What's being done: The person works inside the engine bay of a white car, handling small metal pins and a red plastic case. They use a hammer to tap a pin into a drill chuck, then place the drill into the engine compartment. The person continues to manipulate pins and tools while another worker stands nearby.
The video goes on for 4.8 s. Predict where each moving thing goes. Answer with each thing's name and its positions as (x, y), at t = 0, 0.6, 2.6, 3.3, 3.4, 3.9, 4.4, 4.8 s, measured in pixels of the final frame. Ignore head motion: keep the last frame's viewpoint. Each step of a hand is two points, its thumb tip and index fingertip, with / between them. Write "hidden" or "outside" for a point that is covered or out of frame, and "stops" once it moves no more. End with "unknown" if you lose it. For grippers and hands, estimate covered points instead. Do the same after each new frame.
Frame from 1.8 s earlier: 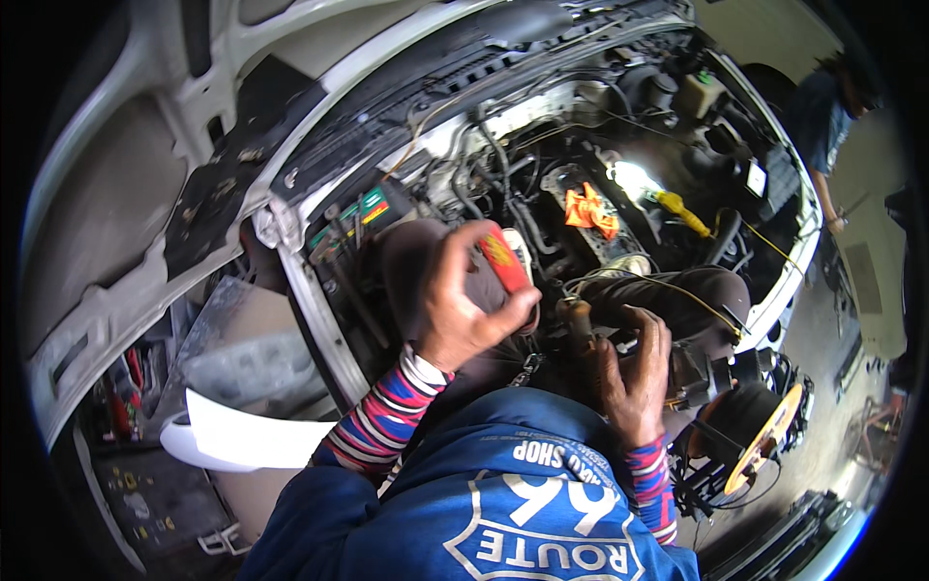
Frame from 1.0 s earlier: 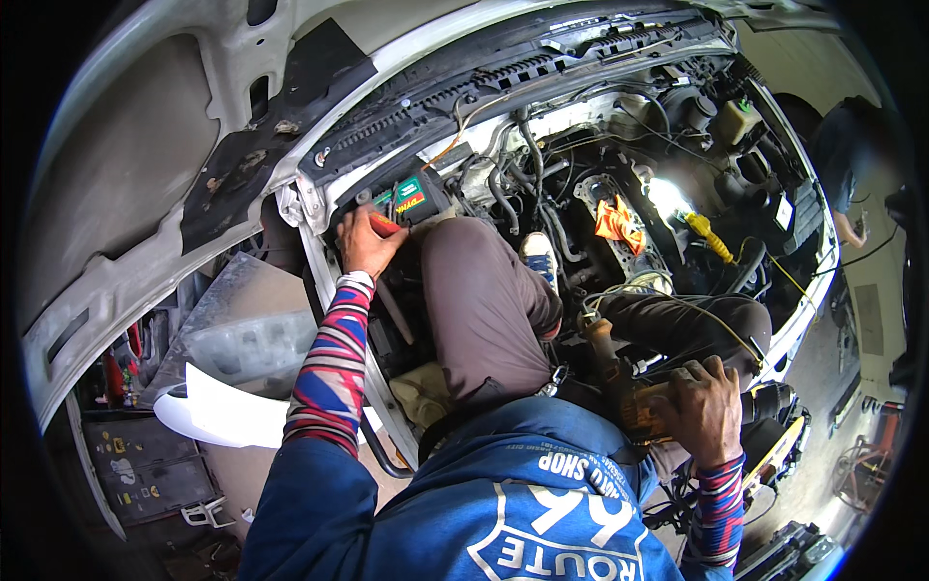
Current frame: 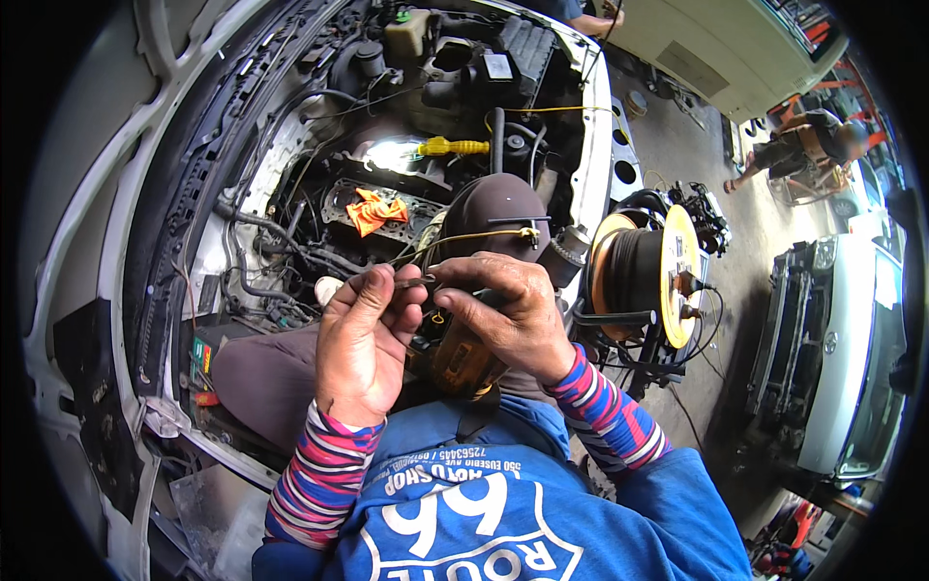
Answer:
yellow and black electric drill: (464, 357) (464, 357) (469, 374) (541, 332) (532, 325) (523, 344) (515, 350) (499, 376)
small metal drill bit: (415, 282) (448, 294) (441, 309) (450, 332) (451, 334) (428, 287) (334, 231) (535, 233)
left hand: (375, 271)/(384, 272) (449, 310)/(444, 297) (435, 318)/(438, 314) (446, 355)/(443, 352) (451, 346)/(447, 346) (432, 299)/(434, 298) (341, 238)/(347, 223) (539, 196)/(543, 197)
right hand: (446, 300)/(441, 278) (464, 297)/(456, 281) (474, 317)/(487, 294) (539, 242)/(538, 221) (536, 245)/(540, 231) (529, 276)/(544, 261) (534, 294)/(542, 264) (485, 354)/(500, 296)

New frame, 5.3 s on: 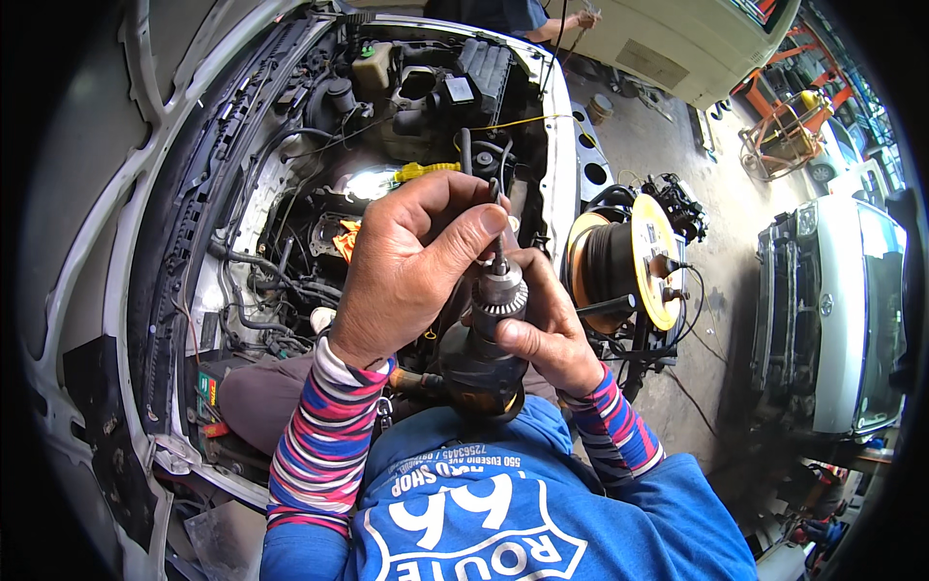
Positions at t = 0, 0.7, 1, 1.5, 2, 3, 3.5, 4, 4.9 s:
yellow and black electric drill: (485, 356) (485, 339) (485, 347) (485, 352) (483, 345) (482, 337) (479, 340) (479, 337) (469, 334)
small metal drill bit: (496, 232) (485, 215) (480, 209) (481, 218) (485, 210) (488, 220) (481, 220) (486, 215) (530, 220)
left hand: (498, 212)/(498, 208) (476, 206)/(473, 195) (485, 210)/(480, 202) (486, 215)/(482, 207) (490, 214)/(487, 211) (487, 218)/(493, 224) (486, 213)/(489, 217) (490, 211)/(489, 219) (448, 217)/(458, 205)
right hand: (498, 325)/(487, 272) (484, 281)/(459, 268) (496, 282)/(467, 263) (524, 262)/(479, 263) (520, 260)/(488, 244) (512, 253)/(473, 247) (513, 253)/(471, 243) (492, 272)/(489, 236) (472, 266)/(490, 267)

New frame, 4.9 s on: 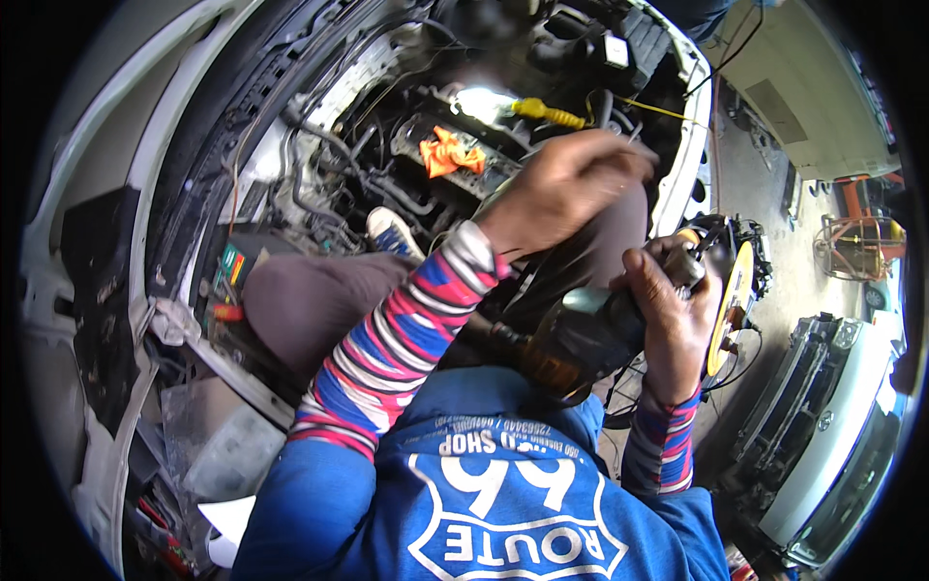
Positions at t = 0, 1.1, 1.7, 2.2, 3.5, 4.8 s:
yellow and black electric drill: (592, 328) (602, 329) (614, 372) (592, 324) (608, 365) (599, 384)
small metal drill bit: (707, 245) (662, 215) (695, 263) hidden (695, 261) (678, 275)
T-shaped chuck key on a yellow string: (636, 138) (482, 215) (634, 302) (581, 211) (628, 289) (650, 292)
left hand: (609, 189)/(616, 178) (481, 213)/(488, 225) (635, 335)/(636, 309) (590, 226)/(584, 203) (643, 265)/(639, 237) (656, 276)/(648, 256)
right hand: (629, 260)/(642, 267) (615, 246)/(621, 235) (633, 297)/(643, 270) (618, 254)/(634, 234) (638, 327)/(670, 266) (630, 328)/(653, 278)

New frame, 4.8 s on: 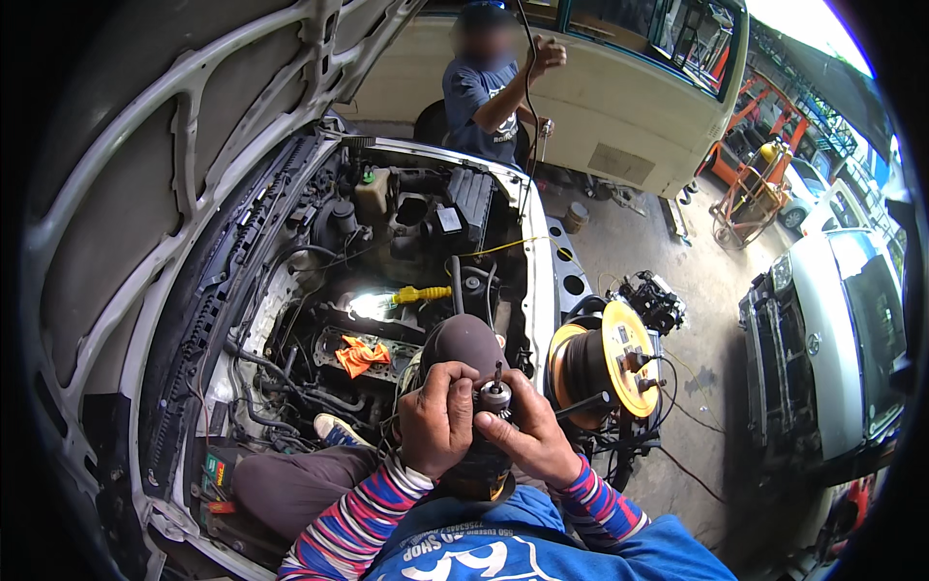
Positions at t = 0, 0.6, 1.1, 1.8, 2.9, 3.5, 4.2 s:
T-shaped chuck key on a yellow string: (473, 392) (441, 390) (472, 391) (476, 389) (455, 389) (452, 393) (435, 420)
left hand: (466, 381)/(466, 372) (433, 398)/(441, 380) (451, 398)/(466, 383) (455, 399)/(468, 386) (445, 421)/(472, 398) (445, 403)/(436, 384) (436, 401)/(433, 430)
right hand: (478, 419)/(485, 382) (489, 418)/(482, 376) (469, 419)/(482, 376) (482, 397)/(481, 374) (485, 403)/(477, 389) (474, 400)/(468, 386) (458, 429)/(448, 395)

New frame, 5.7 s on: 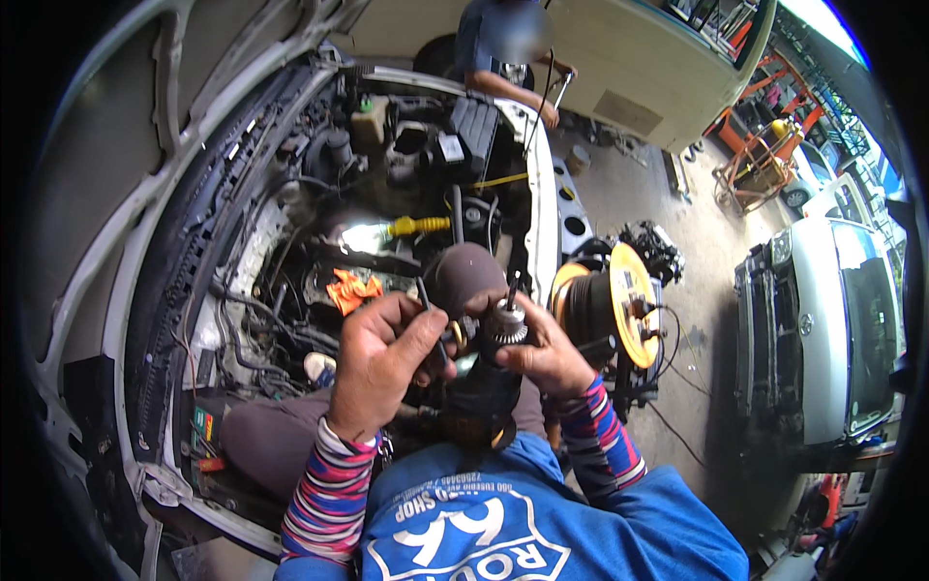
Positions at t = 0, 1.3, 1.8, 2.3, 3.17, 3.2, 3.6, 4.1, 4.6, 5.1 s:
yellow and black electric drill: (485, 392) (474, 407) (507, 380) (502, 375) (490, 392) (489, 393) (494, 384) (498, 382) (499, 381) (495, 389)
small metal drill bit: (514, 286) (488, 316) (534, 281) (570, 253) (557, 282) (555, 283) (562, 270) (571, 253) (563, 261) (555, 269)
T-shaped chuck key on a yellow string: (444, 328) (455, 346) (493, 307) (524, 275) (505, 313) (504, 314) (512, 296) (526, 277) (516, 292) (505, 308)
steel-headed hammer: hidden hidden hidden (217, 510) (229, 497) (229, 498) (229, 497) (201, 480) (214, 489) (195, 472)
left hand: (439, 310)/(441, 323) (436, 314)/(439, 306) (468, 302)/(453, 288) (225, 423)/(223, 412) (236, 494)/(235, 499) (236, 495)/(238, 501) (225, 491)/(233, 498) (214, 451)/(217, 475) (222, 472)/(220, 474) (212, 478)/(222, 477)
right hand: (497, 358)/(475, 307) (472, 364)/(474, 319) (497, 321)/(478, 295) (541, 262)/(514, 263) (524, 297)/(499, 288) (523, 297)/(498, 288) (535, 283)/(508, 276) (541, 264)/(513, 259) (532, 278)/(505, 270) (517, 303)/(500, 287)

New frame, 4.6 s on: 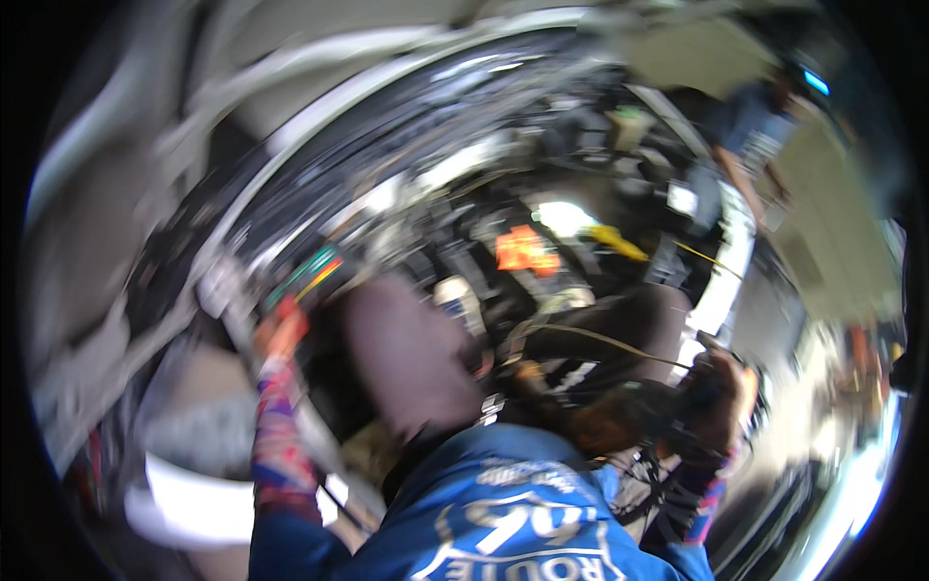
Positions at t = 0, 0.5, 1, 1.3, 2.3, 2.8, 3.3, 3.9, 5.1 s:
small metal drill bit: (743, 356) (735, 358) (727, 360) (724, 361) (723, 359) (723, 352) (722, 348) (711, 344) (704, 357)
T-shaped chuck key on a yellow string: (698, 355) (687, 361) (686, 352) (683, 354) (682, 353) (682, 347) (685, 344) (675, 341) (652, 337)
steel-headed hammer: (276, 322) (305, 303) (633, 411) (669, 381) (651, 378) (628, 419) (651, 356) (602, 441) (703, 292)
left hand: (293, 314)/(288, 314) (306, 318)/(311, 322) (596, 412)/(594, 386) (613, 396)/(614, 373) (605, 391)/(595, 383) (613, 402)/(603, 387) (598, 376)/(589, 367) (589, 405)/(583, 386) (660, 321)/(646, 318)
right hand: (721, 353)/(701, 332) (699, 364)/(691, 343) (704, 349)/(683, 343) (697, 350)/(681, 337) (693, 355)/(678, 331) (694, 351)/(680, 327) (689, 350)/(679, 329) (682, 352)/(674, 343) (662, 398)/(682, 359)

